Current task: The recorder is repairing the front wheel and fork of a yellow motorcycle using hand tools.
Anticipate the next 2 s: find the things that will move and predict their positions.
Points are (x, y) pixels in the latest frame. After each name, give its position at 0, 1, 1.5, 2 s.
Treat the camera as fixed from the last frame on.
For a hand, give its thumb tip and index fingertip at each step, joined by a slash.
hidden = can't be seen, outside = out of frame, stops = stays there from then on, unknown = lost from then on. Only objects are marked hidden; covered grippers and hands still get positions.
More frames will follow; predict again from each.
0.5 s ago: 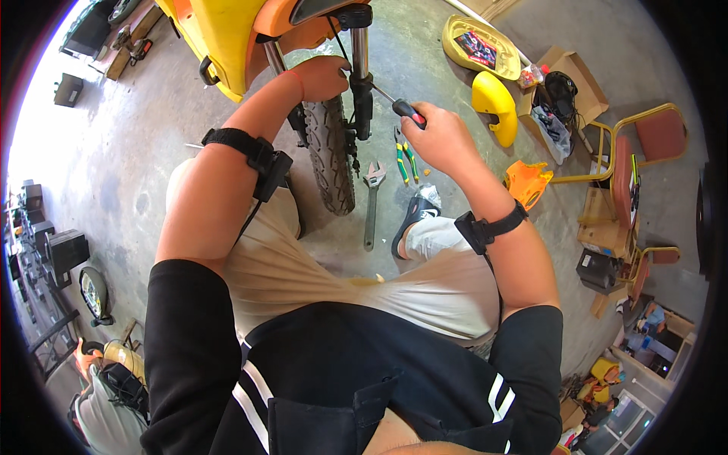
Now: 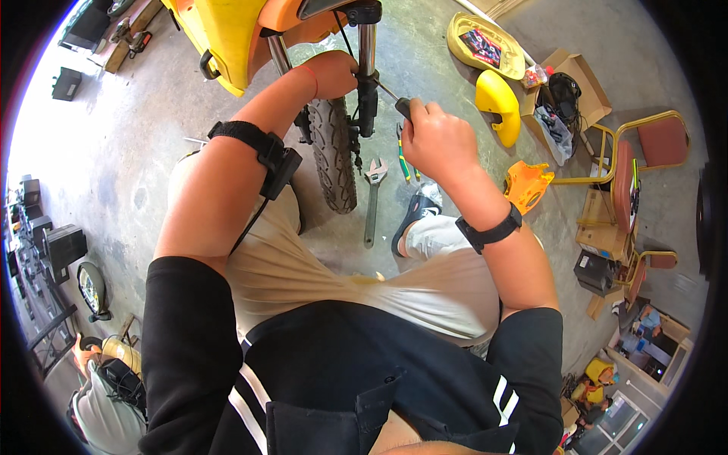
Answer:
black and red screwdriver: (402, 105) (419, 102) (384, 116) (393, 95)
left hand: (350, 81)/(354, 74) (340, 76)/(347, 68) (333, 81)/(335, 74) (272, 6)/outside
right hand: (411, 122)/(418, 117) (427, 111)/(436, 112) (375, 129)/(384, 130) (388, 109)/(392, 112)

